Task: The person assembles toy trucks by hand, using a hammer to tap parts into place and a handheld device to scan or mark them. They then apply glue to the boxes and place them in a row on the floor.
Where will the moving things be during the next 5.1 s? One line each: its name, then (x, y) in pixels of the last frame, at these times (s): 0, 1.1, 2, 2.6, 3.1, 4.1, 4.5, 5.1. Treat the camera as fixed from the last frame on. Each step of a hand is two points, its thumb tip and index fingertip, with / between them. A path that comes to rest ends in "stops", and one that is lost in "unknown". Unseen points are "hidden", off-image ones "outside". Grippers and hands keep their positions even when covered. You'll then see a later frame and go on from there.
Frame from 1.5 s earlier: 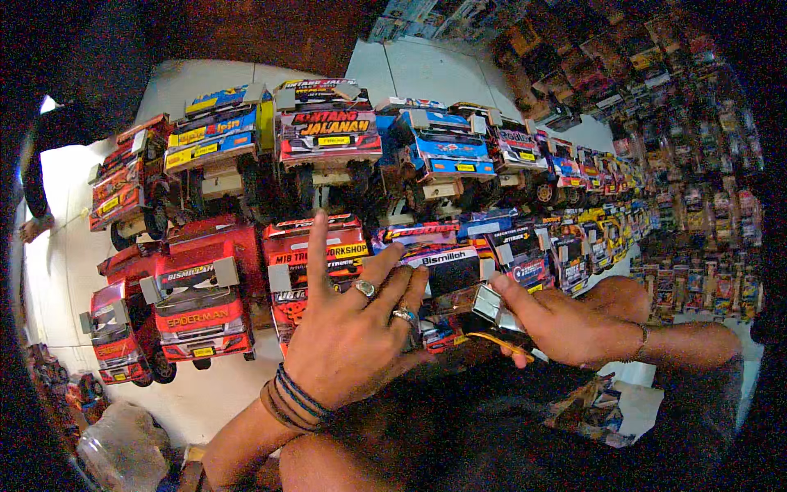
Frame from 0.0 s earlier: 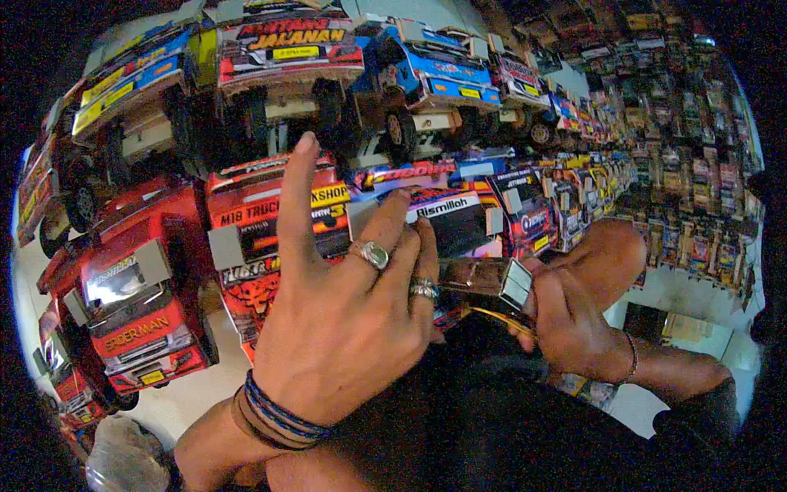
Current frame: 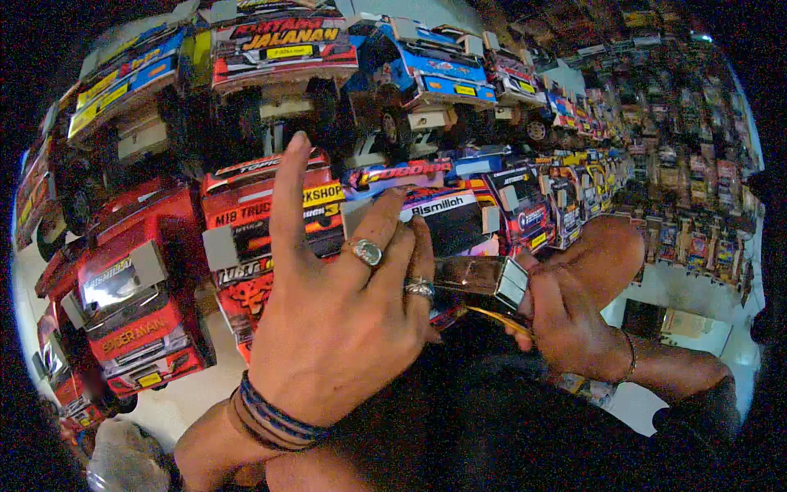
metal staple gun with yellow trim: (489, 292) hidden (207, 455) (287, 353) (286, 331) (294, 310) (285, 302) (288, 310)

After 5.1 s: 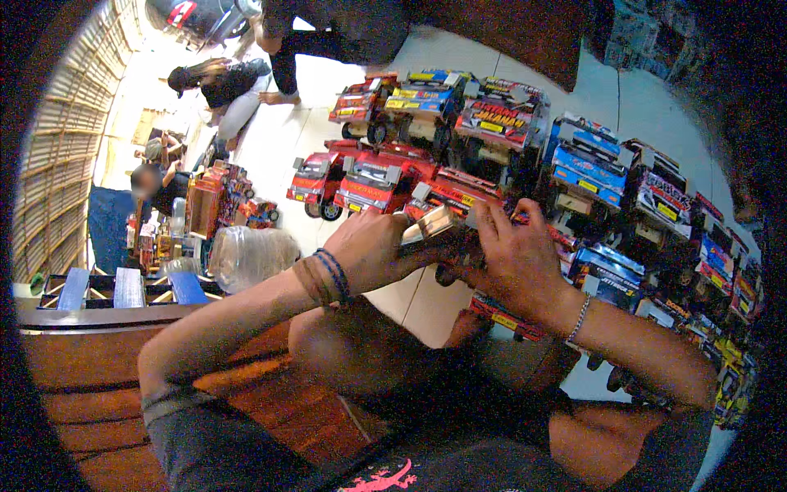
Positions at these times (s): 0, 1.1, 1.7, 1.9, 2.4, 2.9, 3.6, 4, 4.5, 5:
metal staple gun with yellow trim: (428, 234) (466, 102) (463, 100) (464, 98) (463, 97) (470, 99) (460, 101) (452, 96) (352, 151) (354, 217)
left hand: (437, 255)/(418, 227) (475, 128)/(455, 101) (472, 126)/(448, 98) (470, 124)/(451, 97) (477, 125)/(448, 108) (486, 123)/(441, 113) (475, 123)/(427, 116) (467, 110)/(418, 107) (371, 154)/(338, 153) (365, 242)/(344, 232)
right hand: (458, 267)/(480, 203) (511, 151)/(525, 96) (501, 150)/(526, 100) (497, 152)/(520, 96) (495, 154)/(521, 97) (493, 148)/(518, 93) (497, 144)/(519, 95) (499, 150)/(523, 95) (505, 147)/(529, 89) (495, 143)/(500, 118)

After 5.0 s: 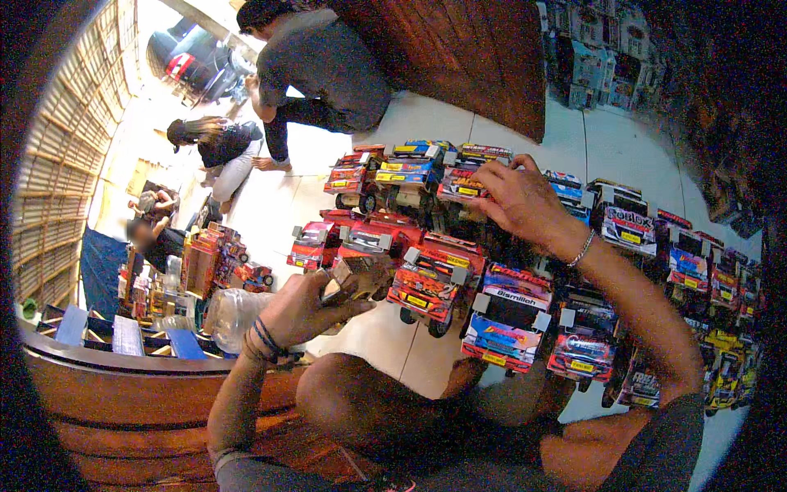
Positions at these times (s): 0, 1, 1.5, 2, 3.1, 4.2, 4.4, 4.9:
metal staple gun with yellow trim: (353, 280) (394, 156) (393, 158) (390, 157) (387, 157) (351, 169) (321, 231) (339, 261)
left hand: (365, 302)/(344, 294) (397, 179)/(372, 163) (395, 177)/(373, 164) (399, 178)/(371, 166) (404, 175)/(375, 167) (361, 189)/(340, 177) (329, 245)/(308, 236) (344, 282)/(325, 266)
right hand: (473, 206)/(475, 182) (414, 197)/(434, 152) (409, 200)/(430, 150) (408, 201)/(431, 153) (408, 198)/(430, 155) (416, 192)/(435, 145) (397, 194)/(417, 150) (368, 282)/(393, 239)

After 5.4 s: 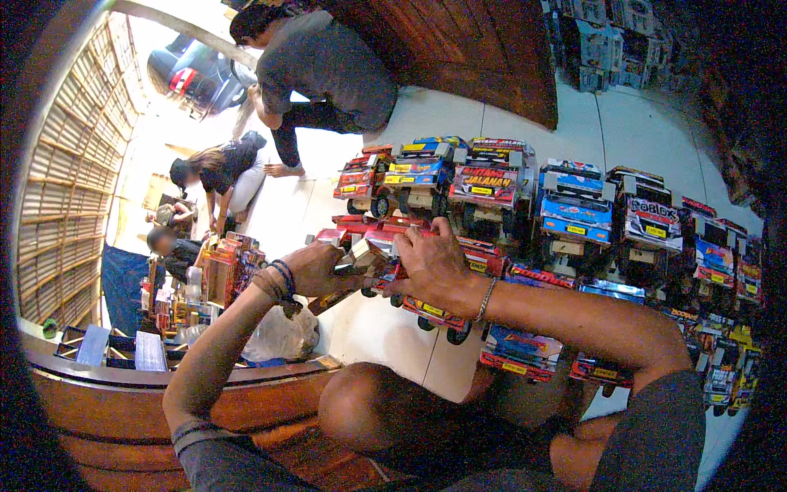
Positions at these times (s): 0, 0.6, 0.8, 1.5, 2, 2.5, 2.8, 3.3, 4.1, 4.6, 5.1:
metal staple gun with yellow trim: (357, 268) (358, 265) (358, 264) (357, 265) (356, 267) (358, 264) (361, 261) (364, 262) (356, 262) (308, 269) (306, 277)
left hand: (364, 283)/(334, 275) (365, 281)/(342, 270) (367, 280)/(346, 273) (374, 282)/(358, 279) (370, 284)/(349, 281) (377, 285)/(364, 278) (382, 280)/(366, 266) (380, 278)/(366, 261) (367, 278)/(354, 269) (312, 281)/(294, 280) (312, 290)/(290, 288)
right hand: (384, 295)/(405, 246) (389, 296)/(406, 247) (390, 295)/(405, 246) (386, 295)/(407, 247) (389, 296)/(406, 248) (389, 295)/(406, 245) (390, 296)/(408, 246) (392, 293)/(405, 245) (393, 291)/(408, 238) (394, 290)/(405, 228) (394, 291)/(403, 228)

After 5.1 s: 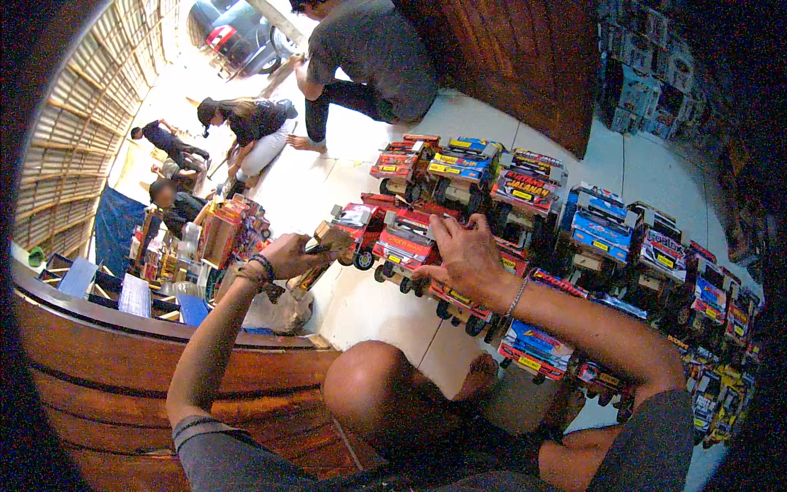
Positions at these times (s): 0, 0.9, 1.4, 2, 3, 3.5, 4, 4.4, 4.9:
metal staple gun with yellow trim: (323, 247) (330, 234) (332, 230) (333, 229) (335, 227) stops
left hand: (329, 261)/(304, 256) (332, 249)/(319, 238) (331, 244)/(318, 233) (335, 243)/(318, 235) (342, 242)/(315, 240) (349, 242)/(316, 245) (350, 242)/(319, 246) stops
right hand: (417, 275)/(437, 215) (358, 258)/(378, 217) (355, 256)/(375, 217) (353, 253)/(375, 217) (356, 252)/(375, 213) (353, 255)/(374, 216) (355, 251)/(374, 215) stops

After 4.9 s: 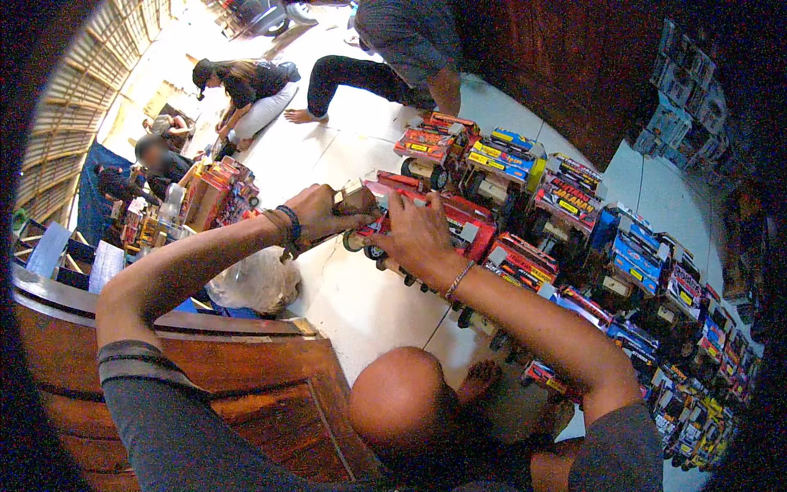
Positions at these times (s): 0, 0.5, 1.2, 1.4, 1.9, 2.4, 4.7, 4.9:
metal staple gun with yellow trim: (350, 205) (332, 208) (401, 74) outside outside (686, 60) hidden hidden
left hand: (364, 225)/(327, 225) (341, 222)/(312, 218) (425, 53)/(402, 77) outside unknown
right hand: (369, 238)/(393, 193) (365, 241)/(399, 182) (539, 21)/(516, 42) outside/(575, 16) (646, 36)/(666, 12) (689, 63)/(679, 49) (469, 445)/(477, 440) (460, 438)/(479, 435)

